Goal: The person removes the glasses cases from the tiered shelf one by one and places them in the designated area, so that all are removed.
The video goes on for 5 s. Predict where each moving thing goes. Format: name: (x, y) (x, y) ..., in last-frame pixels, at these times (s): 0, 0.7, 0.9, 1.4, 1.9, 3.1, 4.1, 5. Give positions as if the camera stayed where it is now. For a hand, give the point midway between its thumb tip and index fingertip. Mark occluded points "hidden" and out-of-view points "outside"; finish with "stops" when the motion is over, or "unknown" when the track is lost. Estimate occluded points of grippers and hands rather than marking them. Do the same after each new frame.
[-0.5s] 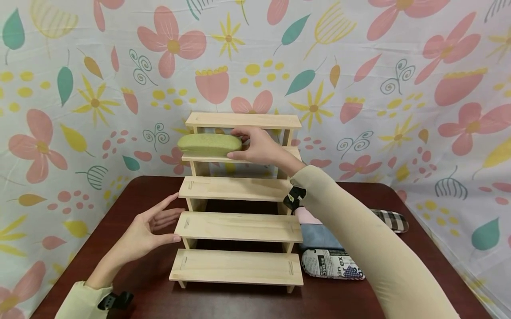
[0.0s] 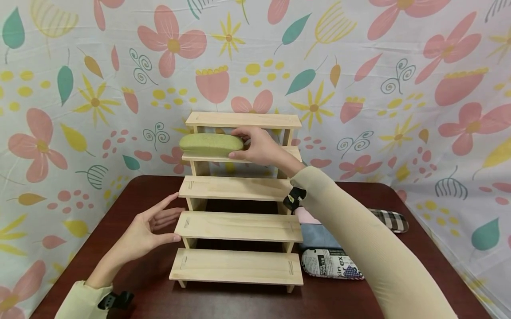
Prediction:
green glasses case: (212, 144) (221, 147) (221, 147) (223, 148) (224, 148) (244, 153) (280, 174) (326, 203)
right hand: (238, 145) (248, 147) (246, 147) (246, 147) (247, 148) (267, 153) (306, 176) (352, 205)

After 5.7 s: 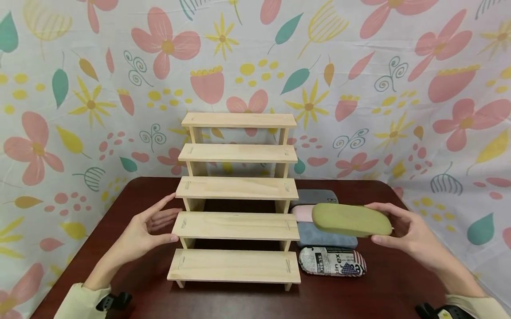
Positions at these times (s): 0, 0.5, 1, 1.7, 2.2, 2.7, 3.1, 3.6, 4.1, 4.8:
green glasses case: (351, 220) (372, 231) (388, 236) (396, 243) (394, 243) stops
right hand: (378, 221) (397, 232) (411, 237) (417, 241) (416, 242) (416, 241) stops

